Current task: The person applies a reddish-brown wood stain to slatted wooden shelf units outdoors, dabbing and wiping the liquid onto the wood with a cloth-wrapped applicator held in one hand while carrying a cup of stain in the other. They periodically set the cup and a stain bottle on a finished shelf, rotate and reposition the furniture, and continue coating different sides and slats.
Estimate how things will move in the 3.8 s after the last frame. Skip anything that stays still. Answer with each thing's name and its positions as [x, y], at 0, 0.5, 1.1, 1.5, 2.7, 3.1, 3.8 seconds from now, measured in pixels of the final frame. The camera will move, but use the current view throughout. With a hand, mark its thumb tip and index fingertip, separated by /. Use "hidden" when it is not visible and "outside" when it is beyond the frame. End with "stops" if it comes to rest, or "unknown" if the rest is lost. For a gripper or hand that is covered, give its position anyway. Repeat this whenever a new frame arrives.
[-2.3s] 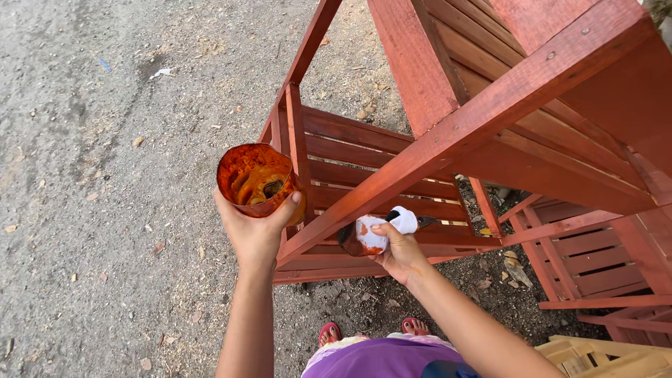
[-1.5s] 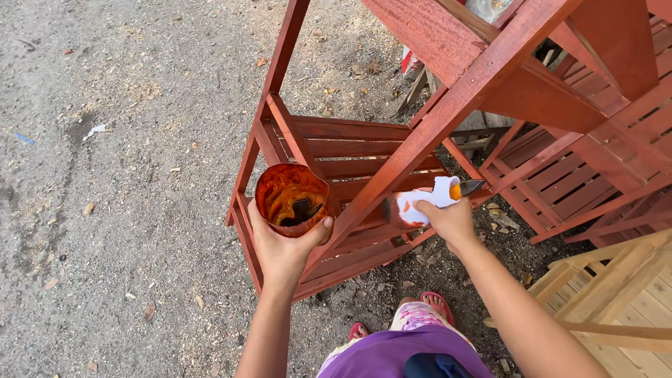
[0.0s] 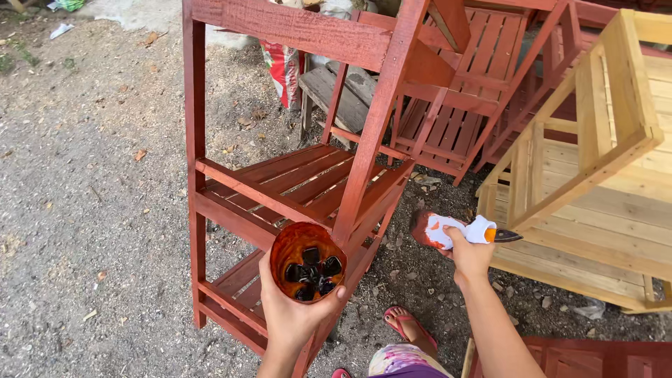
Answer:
cut plastic cup of stain: [308, 262] [361, 295] [431, 310] outside outside outside outside
cloth-wrapped brush: [460, 230] [507, 270] [536, 314] outside outside outside outside
left hand: [343, 286]/[290, 242] [385, 327]/[343, 267] [455, 360]/[416, 276] outside outside outside outside
right hand: [447, 228]/[456, 222] [484, 267]/[496, 246] [560, 318]/[543, 286] outside outside outside outside

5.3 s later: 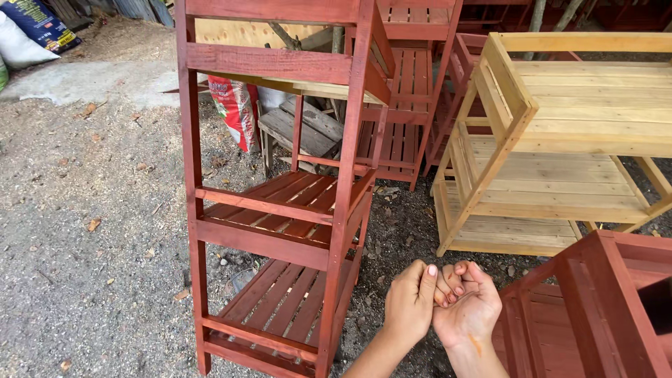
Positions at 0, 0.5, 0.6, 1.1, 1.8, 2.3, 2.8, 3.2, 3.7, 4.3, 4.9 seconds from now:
red-stained slatted shelf unit: [286, 200] [286, 200] [286, 200] [286, 200] [281, 133] [257, 183] [229, 235] [241, 272] [247, 311] [241, 354] outside
left hand: [433, 267]/[429, 284] [372, 226]/[374, 244] [361, 211]/[361, 229] [328, 122]/[318, 122] [319, 106]/[315, 111] [274, 151]/[275, 149] [214, 257]/[214, 256] [176, 318]/[194, 314] outside outside outside
right hand: [476, 264]/[464, 275] [398, 229]/[392, 237] [382, 220]/[377, 228] [386, 111]/[382, 107] [374, 100]/[367, 76] [352, 118]/[368, 63] [310, 203]/[297, 177] [271, 278]/[249, 267] outside outside outside

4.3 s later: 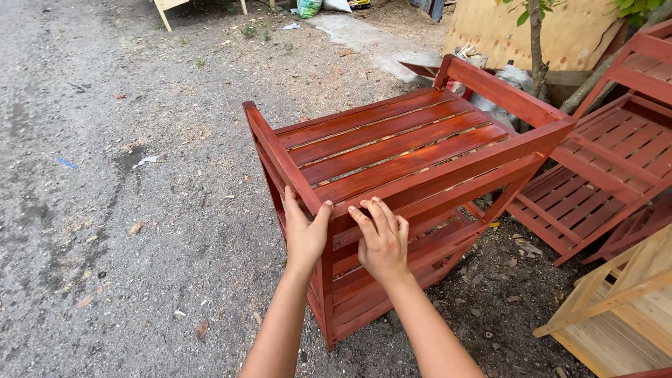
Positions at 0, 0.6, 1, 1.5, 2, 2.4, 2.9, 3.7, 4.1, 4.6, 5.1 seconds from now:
red-stained slatted shelf unit: [394, 189] [351, 185] [386, 195] [389, 189] [391, 178] [397, 147] [387, 137] [362, 131] [355, 131] [317, 105] [317, 105]
left hand: [328, 203]/[286, 186] [277, 220]/[274, 203] [293, 214]/[295, 209] [305, 207]/[313, 196] [329, 169]/[336, 168] [345, 130]/[346, 130] [353, 106]/[354, 108] [326, 72]/[333, 84] [306, 82]/[316, 95] [262, 70]/[264, 61] [332, 115]/[340, 97]
right hand: [369, 232]/[354, 209] [311, 262]/[317, 255] [317, 244]/[332, 240] [322, 240]/[326, 235] [342, 203]/[340, 201] [347, 153]/[346, 152] [339, 119]/[341, 119] [317, 106]/[320, 108] [289, 105]/[301, 105] [232, 125]/[236, 122] [348, 173]/[349, 170]

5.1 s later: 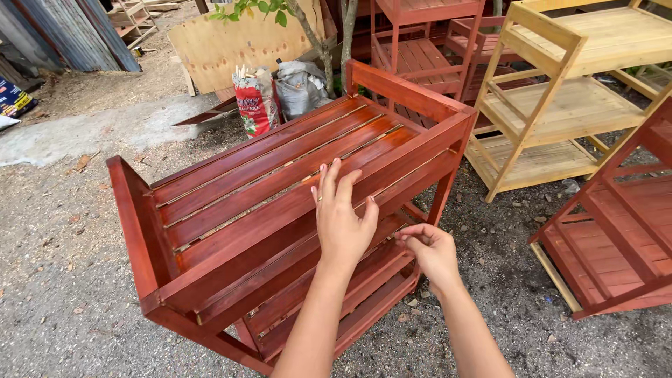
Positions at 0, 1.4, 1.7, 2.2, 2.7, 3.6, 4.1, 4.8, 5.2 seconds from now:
red-stained slatted shelf unit: [304, 215] [325, 192] [335, 209] [330, 215] [351, 230] [408, 250] [391, 239] [389, 218] [384, 217]
left hand: [368, 198]/[357, 172] [430, 153]/[406, 141] [439, 160]/[421, 170] [470, 174]/[452, 198] [462, 217]/[445, 205] [454, 221]/[438, 213] [605, 215]/[593, 193] [500, 267]/[500, 271] [489, 233]/[481, 231]
right hand: [406, 236]/[401, 233] [435, 158]/[431, 136] [466, 182]/[460, 156] [465, 125]/[446, 134] [495, 157]/[483, 166] [536, 197]/[530, 208] [529, 160]/[504, 178] [488, 169]/[468, 184] [489, 165]/[462, 185]

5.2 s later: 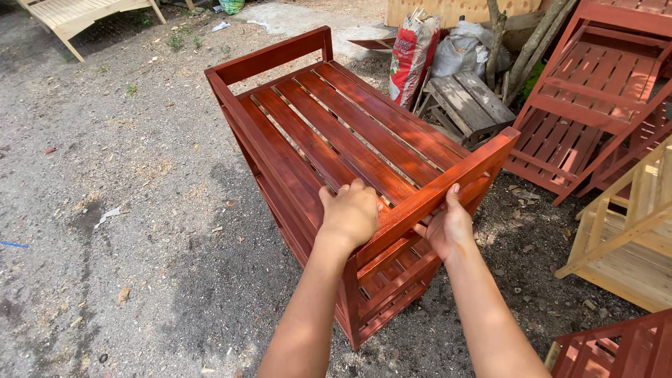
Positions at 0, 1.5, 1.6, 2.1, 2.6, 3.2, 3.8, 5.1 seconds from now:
red-stained slatted shelf unit: [352, 168] [350, 134] [358, 137] [374, 141] [374, 141] [374, 141] [374, 141] [375, 130]
left hand: [372, 213]/[373, 210] [477, 127]/[458, 125] [499, 136]/[471, 134] [539, 80]/[485, 81] [304, 131]/[296, 125] [215, 121]/[206, 114] [252, 93]/[262, 93] [384, 84]/[388, 77]
right hand: [457, 185]/[429, 189] [482, 54]/[468, 74] [496, 60]/[479, 78] [497, 72]/[503, 54] [352, 106]/[366, 71] [241, 129]/[245, 88] [233, 91]/[254, 69] [355, 79]/[371, 98]

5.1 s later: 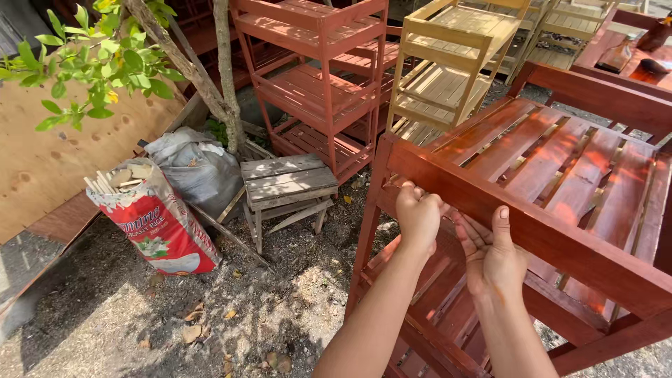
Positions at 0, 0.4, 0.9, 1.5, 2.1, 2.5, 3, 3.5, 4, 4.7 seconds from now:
red-stained slatted shelf unit: [530, 215] [503, 205] [452, 209] [501, 246] [476, 230] [472, 227] [456, 201] [410, 157] [383, 149] [366, 139]
left hand: [439, 197]/[423, 191] [375, 160]/[377, 159] [284, 211]/[282, 202] [378, 269]/[365, 242] [498, 260]/[476, 231] [515, 253]/[498, 231] [480, 226]/[454, 207] [409, 129]/[389, 106] [366, 106]/[342, 82] [347, 133]/[333, 106]
right hand: [506, 210]/[487, 210] [423, 190]/[401, 191] [330, 225]/[327, 222] outside/[385, 372] [587, 258]/[602, 227] [545, 237]/[613, 203] [504, 215]/[562, 177] [442, 143]/[446, 117] [395, 131]/[390, 107] [372, 119]/[366, 94]

